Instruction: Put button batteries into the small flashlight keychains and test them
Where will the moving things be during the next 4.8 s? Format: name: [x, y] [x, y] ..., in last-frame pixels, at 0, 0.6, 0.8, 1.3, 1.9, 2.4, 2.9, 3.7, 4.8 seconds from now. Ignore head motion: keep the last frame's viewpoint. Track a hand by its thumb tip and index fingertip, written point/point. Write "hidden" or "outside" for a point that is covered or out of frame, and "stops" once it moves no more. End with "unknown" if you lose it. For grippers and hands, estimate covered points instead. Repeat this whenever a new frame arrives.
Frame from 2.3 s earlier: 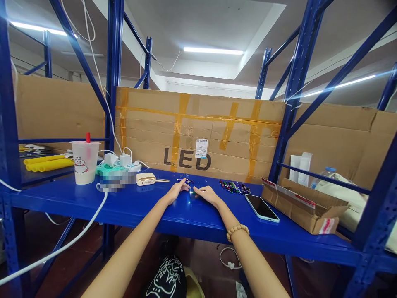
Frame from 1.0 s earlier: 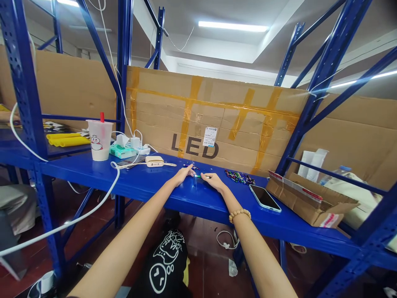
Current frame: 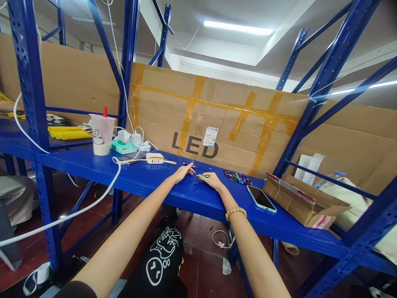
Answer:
green mini flashlight keychain: [202, 176] [201, 176] [200, 175] [200, 175] [200, 175] [197, 176] [192, 171] [192, 171] hidden
left hand: [193, 162]/[196, 174] [193, 162]/[196, 173] [193, 162]/[196, 174] [193, 162]/[196, 173] [197, 170]/[196, 173] [195, 177]/[195, 176] [183, 171]/[183, 171] [187, 170]/[185, 171] [189, 170]/[192, 175]
right hand: [197, 175]/[198, 179] [198, 173]/[198, 180] [199, 172]/[198, 180] [199, 172]/[198, 179] [203, 168]/[199, 180] [201, 174]/[198, 174] [211, 173]/[207, 171] [218, 178]/[222, 174] [216, 175]/[224, 175]

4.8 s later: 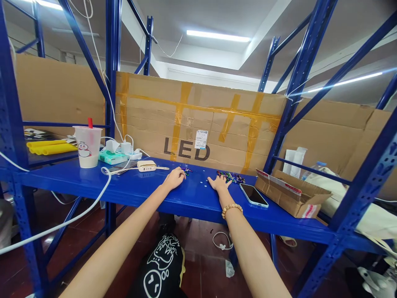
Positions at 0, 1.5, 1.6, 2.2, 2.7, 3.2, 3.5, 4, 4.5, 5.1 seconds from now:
right hand: [209, 177]/[217, 176] [215, 178]/[215, 177] [215, 179]/[215, 177] [213, 180]/[212, 178] [205, 181]/[201, 178] [204, 180]/[200, 178] [204, 180]/[200, 178] [204, 180]/[200, 178] [209, 172]/[208, 169] [209, 169]/[205, 170]

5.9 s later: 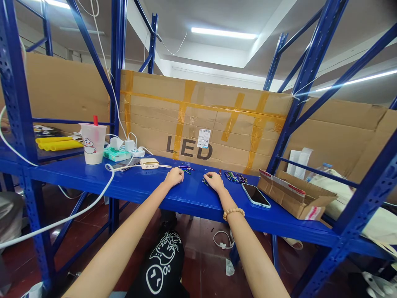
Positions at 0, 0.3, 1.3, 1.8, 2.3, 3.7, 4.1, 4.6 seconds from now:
green mini flashlight keychain: [205, 179] [205, 178] [208, 176] [205, 177] [201, 177] [193, 173] stops
left hand: [178, 179]/[182, 182] [178, 179]/[183, 182] [178, 179]/[182, 183] [177, 179]/[182, 183] [178, 179]/[182, 183] [190, 172]/[187, 176] [191, 173]/[189, 175] [191, 174]/[190, 173]
right hand: [205, 176]/[204, 177] [204, 178]/[203, 179] [205, 179]/[205, 175] [201, 179]/[203, 172] [199, 177]/[202, 181] [196, 176]/[194, 173] [193, 177]/[192, 176] [194, 173]/[194, 181]

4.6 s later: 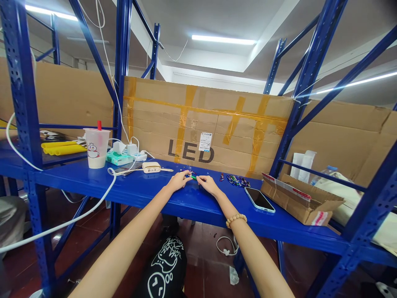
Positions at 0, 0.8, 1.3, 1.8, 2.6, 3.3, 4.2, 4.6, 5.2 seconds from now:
left hand: [193, 178]/[192, 177] [186, 165]/[192, 170] [186, 166]/[190, 171] [187, 167]/[190, 173] stops

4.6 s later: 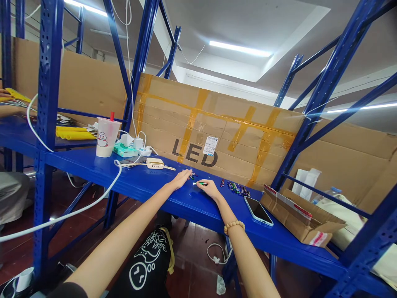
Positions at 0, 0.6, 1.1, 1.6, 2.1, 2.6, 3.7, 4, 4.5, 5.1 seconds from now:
green mini flashlight keychain: [200, 184] [198, 184] [197, 184] [196, 180] [195, 183] [185, 176] [192, 178] stops
left hand: [191, 169]/[191, 177] [191, 170]/[191, 178] [191, 170]/[192, 178] [194, 181]/[193, 181] [191, 183]/[191, 183] [178, 177]/[182, 176] [187, 180]/[190, 182] stops
right hand: [196, 182]/[194, 184] [197, 181]/[194, 185] [198, 180]/[197, 188] [197, 180]/[195, 180] [198, 187]/[197, 180] [206, 182]/[205, 181] [204, 172]/[212, 184] [203, 174]/[205, 181] [205, 182]/[206, 175] [216, 187]/[212, 180]

